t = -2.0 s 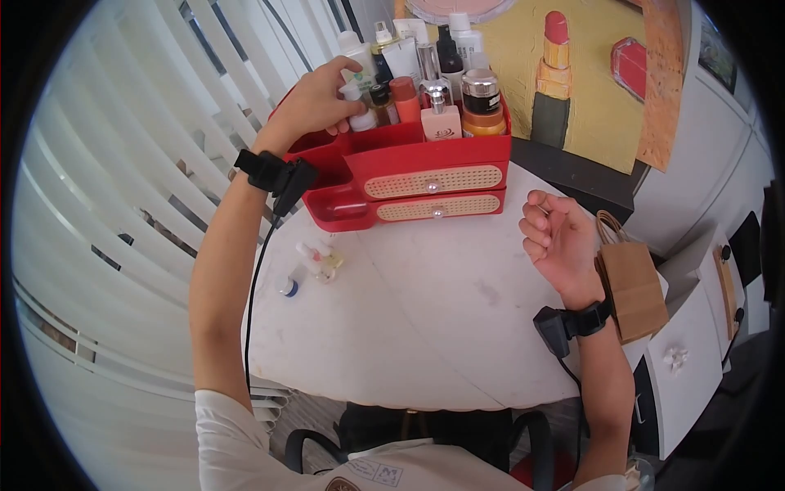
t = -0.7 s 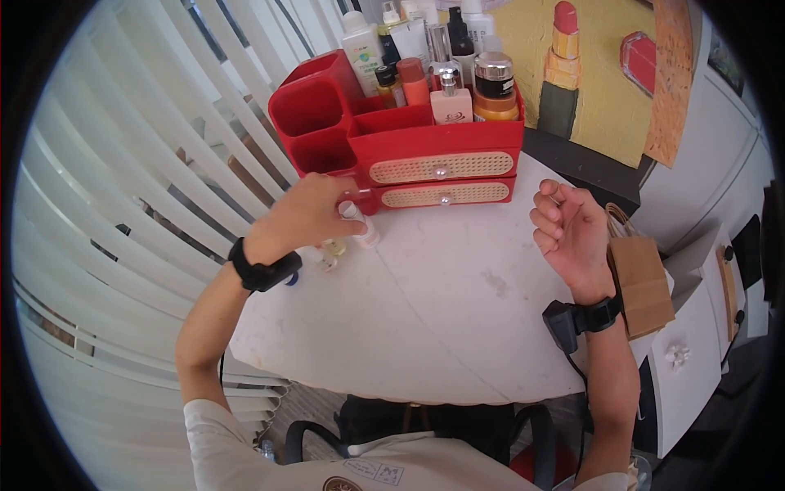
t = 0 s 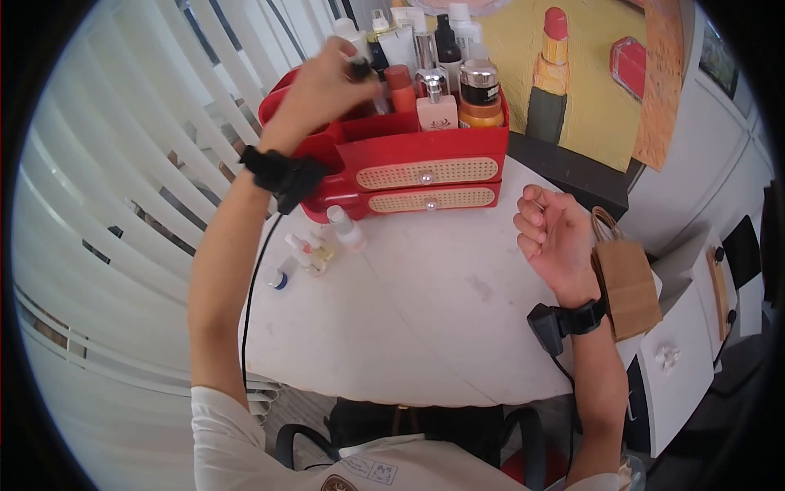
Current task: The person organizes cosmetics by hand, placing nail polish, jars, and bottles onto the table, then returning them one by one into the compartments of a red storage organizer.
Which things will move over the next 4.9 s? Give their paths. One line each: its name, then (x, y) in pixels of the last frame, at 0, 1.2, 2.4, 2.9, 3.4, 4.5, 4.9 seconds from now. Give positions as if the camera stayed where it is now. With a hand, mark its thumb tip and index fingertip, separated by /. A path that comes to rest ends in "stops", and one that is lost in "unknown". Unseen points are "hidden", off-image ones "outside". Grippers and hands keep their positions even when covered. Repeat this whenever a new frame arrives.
small bottle with black cap: (364, 83) (370, 230) stops
coral pink bottle: (401, 90) (401, 90) (354, 251) stops
tall silver bottle: (426, 50) (426, 50) (426, 50) (426, 50) (426, 50) (428, 148) (435, 228)
left hand: (376, 86)/(353, 56) (360, 227)/(369, 205) (338, 254)/(354, 229) (347, 248)/(353, 222) (405, 93)/(391, 74) (418, 73)/(406, 69) (431, 206)/(427, 186)

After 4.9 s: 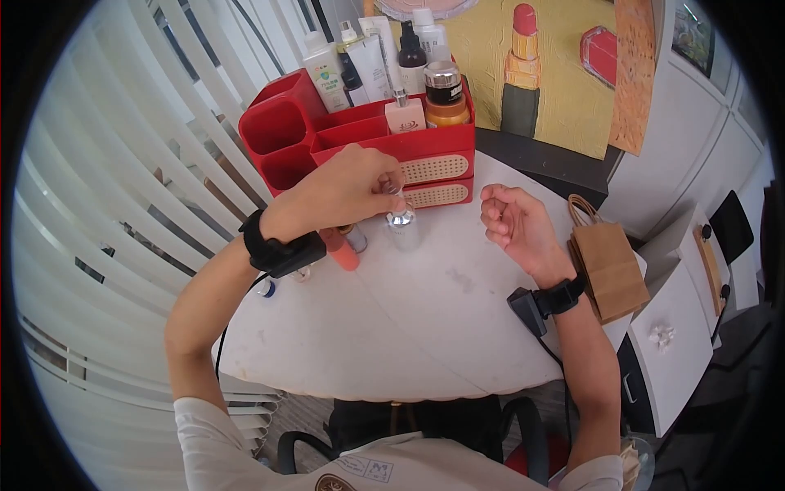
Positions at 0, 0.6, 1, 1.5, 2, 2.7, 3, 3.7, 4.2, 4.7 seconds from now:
pink square perfume bottle: (405, 114) (405, 114) (403, 108) (399, 197) (440, 247) (451, 223) stops
black jar with silver lid: (443, 82) (443, 82) (443, 82) (443, 82) (443, 82) (443, 82) (443, 86) (341, 229) (262, 300) (265, 293)
left hand: (402, 204)/(398, 185) (392, 103)/(378, 84) (399, 101)/(396, 66) (385, 190)/(397, 132) (435, 253)/(449, 218) (462, 191)/(453, 169) (453, 69)/(423, 55) (340, 234)/(317, 210) (275, 312)/(265, 290) (275, 301)/(267, 280)
right hand: (499, 189)/(486, 198) (499, 189)/(486, 198) (501, 188)/(486, 196) (502, 189)/(488, 195) (507, 184)/(495, 191) (515, 179)/(504, 185) (512, 180)/(501, 187) stops

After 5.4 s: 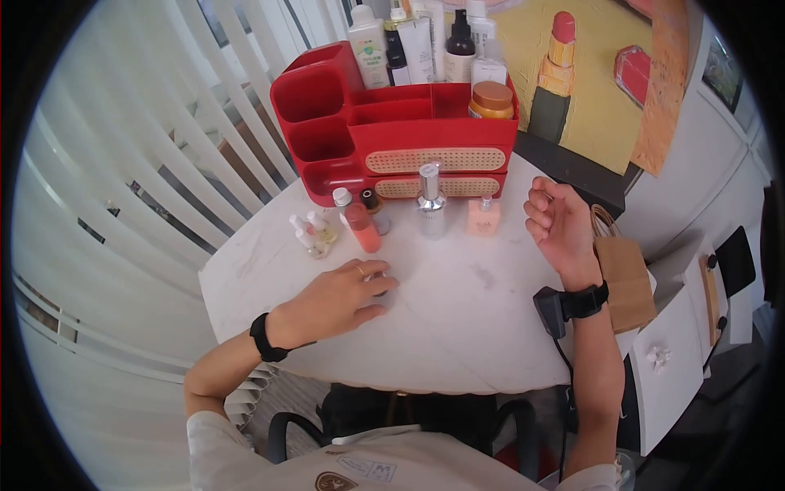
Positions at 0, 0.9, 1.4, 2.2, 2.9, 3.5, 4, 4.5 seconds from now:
black jar with silver lid: hidden hidden (376, 291) (376, 291) (319, 295) (281, 297) (270, 277) (270, 283)
small blue jar with silver lid: (381, 290) (408, 293) (404, 293) (404, 293) (404, 297) (297, 292) (286, 264) (286, 267)
amber jar with brown lid: (492, 101) (492, 101) (463, 149) (404, 247) (398, 257) (266, 261) (252, 244) (258, 255)
left hand: (377, 318)/(395, 284) (391, 309)/(411, 274) (520, 105)/(483, 85) (395, 259)/(422, 235) (389, 317)/(411, 290) (292, 311)/(296, 287) (284, 279)/(282, 261) (256, 242)/(247, 212)

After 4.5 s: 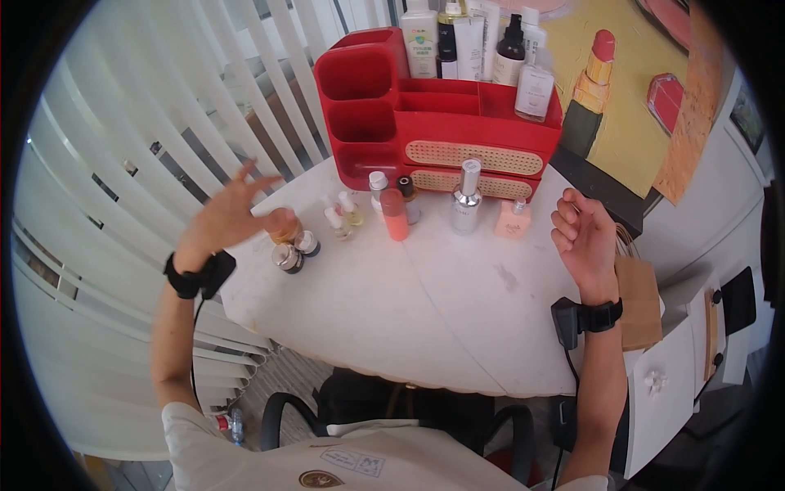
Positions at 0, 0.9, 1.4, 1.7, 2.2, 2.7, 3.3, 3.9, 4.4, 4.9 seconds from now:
small bottle with black cap: (410, 200) (410, 200) (410, 200) (410, 200) (410, 200) (410, 200) (410, 200) (410, 200) (413, 225) (412, 221)
coral pink bottle: (395, 214) (395, 214) (395, 214) (395, 214) (395, 214) (395, 214) (395, 214) (396, 215) (396, 240) (394, 242)
pink square perfume bottle: (513, 218) (513, 218) (514, 221) (516, 228) (513, 236) (505, 235) stops
clear square bottle with white label: (534, 90) (538, 95) (552, 167) (546, 185) (507, 216) stops
left hand: (283, 216)/(276, 184) (543, 89)/(531, 62) (554, 160)/(557, 127) (546, 178)/(551, 149) (512, 216)/(521, 187) (503, 206)/(514, 185) (477, 149)/(471, 126) (386, 228)/(411, 194) (381, 250)/(416, 219) (452, 184)/(453, 135)
right hand: (581, 194)/(568, 197) (580, 199)/(567, 198) (524, 231)/(523, 211) (523, 239)/(524, 221) (523, 249)/(525, 215) (518, 249)/(520, 213) (512, 252)/(521, 203) (502, 249)/(509, 201) (508, 253)/(513, 205) (556, 233)/(544, 201)

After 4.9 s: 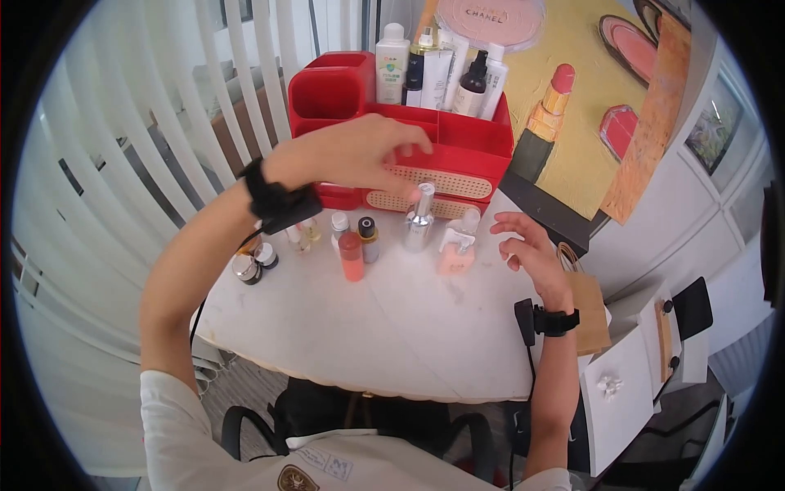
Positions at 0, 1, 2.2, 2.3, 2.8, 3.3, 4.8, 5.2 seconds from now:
tall silver bottle: (420, 220) (360, 211) (361, 204) stops
pink square perfume bottle: (456, 255) (456, 255) (454, 255) (449, 252) (421, 254) (416, 250) stops
clear square bottle with white label: (462, 232) (462, 232) (461, 233) (459, 231) (430, 232) (430, 229) (403, 224) (384, 224)
left hand: (411, 203)/(414, 159) (363, 195)/(375, 169) (325, 312)/(319, 289) (312, 321)/(307, 299) (338, 358)/(336, 338) (403, 356)/(374, 338) (304, 249)/(285, 262) (313, 264)/(293, 272)
right hand: (503, 250)/(493, 221) (506, 232)/(500, 217) (452, 270)/(453, 229) (446, 268)/(450, 232) (423, 268)/(429, 229) (479, 249)/(483, 226) (438, 228)/(439, 201) (436, 222)/(436, 194)

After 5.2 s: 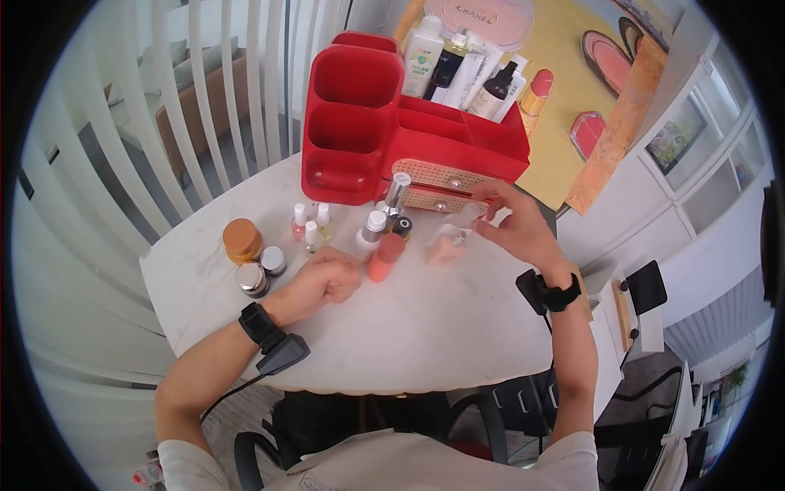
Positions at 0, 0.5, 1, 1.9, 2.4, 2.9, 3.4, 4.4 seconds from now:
tall silver bottle: (392, 201) (390, 203) (391, 195) (441, 86) (423, 101) stops
right hand: (476, 223)/(475, 196) (403, 201)/(407, 178) (401, 180)/(411, 170) (455, 54)/(462, 33) (431, 77)/(437, 56) (430, 77)/(439, 56) (416, 228)/(414, 211) (397, 258)/(392, 242)

